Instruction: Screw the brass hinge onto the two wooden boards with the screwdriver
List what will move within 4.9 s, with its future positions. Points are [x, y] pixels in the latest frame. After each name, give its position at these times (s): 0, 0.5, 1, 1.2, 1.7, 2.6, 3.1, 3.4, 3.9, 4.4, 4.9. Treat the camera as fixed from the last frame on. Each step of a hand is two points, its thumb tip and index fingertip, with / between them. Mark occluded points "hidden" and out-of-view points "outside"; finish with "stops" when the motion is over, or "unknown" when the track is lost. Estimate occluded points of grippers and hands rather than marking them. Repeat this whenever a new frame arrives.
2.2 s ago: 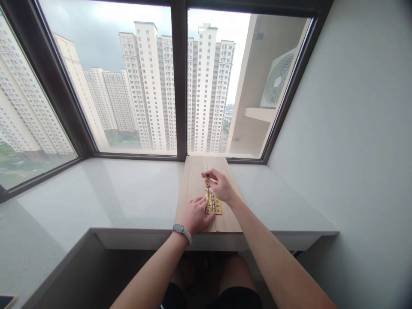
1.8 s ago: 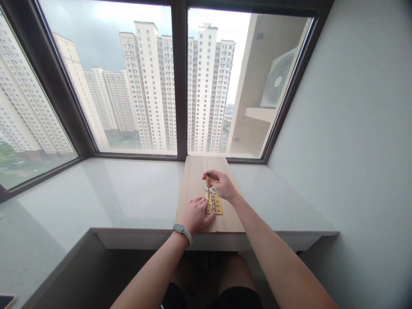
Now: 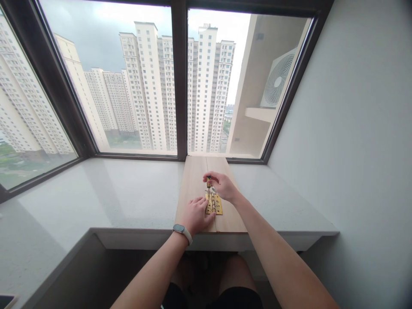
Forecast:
yellow and black screwdriver: [209, 184] [208, 183] [210, 183] [210, 182] [217, 177] [243, 189] [245, 193] [245, 193] [238, 187] [236, 185] [233, 183]
left hand: [215, 213]/[212, 206] [215, 213]/[212, 205] [215, 213]/[212, 205] [215, 213]/[212, 205] [214, 212]/[211, 205] [206, 187]/[211, 186] [220, 193]/[223, 194] [221, 194]/[225, 196] [220, 196]/[224, 192] stops
right hand: [209, 180]/[203, 180] [208, 182]/[202, 180] [210, 181]/[206, 178] [209, 180]/[206, 175] [218, 172]/[217, 170] [247, 186]/[248, 184] [249, 190]/[249, 188] [249, 190]/[249, 187] [242, 183]/[241, 180] [239, 181]/[238, 178] [235, 178]/[233, 175]

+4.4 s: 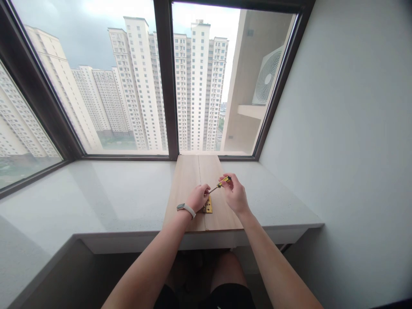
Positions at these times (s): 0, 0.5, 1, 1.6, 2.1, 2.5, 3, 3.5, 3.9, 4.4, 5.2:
yellow and black screwdriver: [221, 184] [218, 181] [214, 180] [212, 180] [209, 180] stops
left hand: [207, 195]/[211, 191] [207, 195]/[211, 192] [207, 195]/[210, 192] [192, 196]/[192, 191] [192, 198]/[193, 192] [196, 198]/[193, 192] stops
right hand: [223, 180]/[223, 177] [220, 177]/[219, 173] [216, 175]/[210, 170] [215, 166]/[210, 166] [209, 165]/[209, 169] stops

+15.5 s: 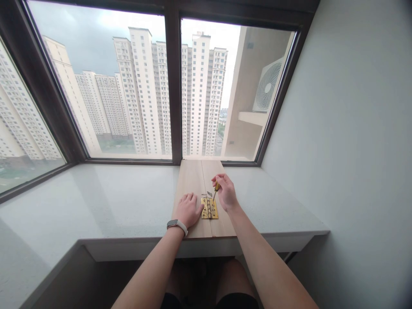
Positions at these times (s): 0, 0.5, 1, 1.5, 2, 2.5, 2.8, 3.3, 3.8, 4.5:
right hand: [217, 176]/[217, 179] [217, 175]/[218, 178] [217, 177]/[216, 180] [216, 178]/[217, 180] [215, 178]/[216, 180] [215, 179]/[213, 182] [215, 179]/[215, 181] [215, 182]/[212, 184] [214, 183]/[214, 186] [216, 184]/[214, 188]

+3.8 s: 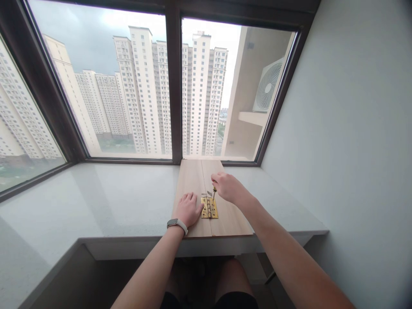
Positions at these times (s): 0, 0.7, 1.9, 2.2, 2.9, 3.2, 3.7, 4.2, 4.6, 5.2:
right hand: [214, 182]/[214, 185] [216, 184]/[214, 188] [216, 183]/[217, 186] [216, 182]/[216, 185] [218, 182]/[217, 183] [215, 182]/[216, 185] [218, 185]/[216, 188] [218, 181]/[217, 184] [222, 185]/[215, 186] [219, 183]/[218, 184]

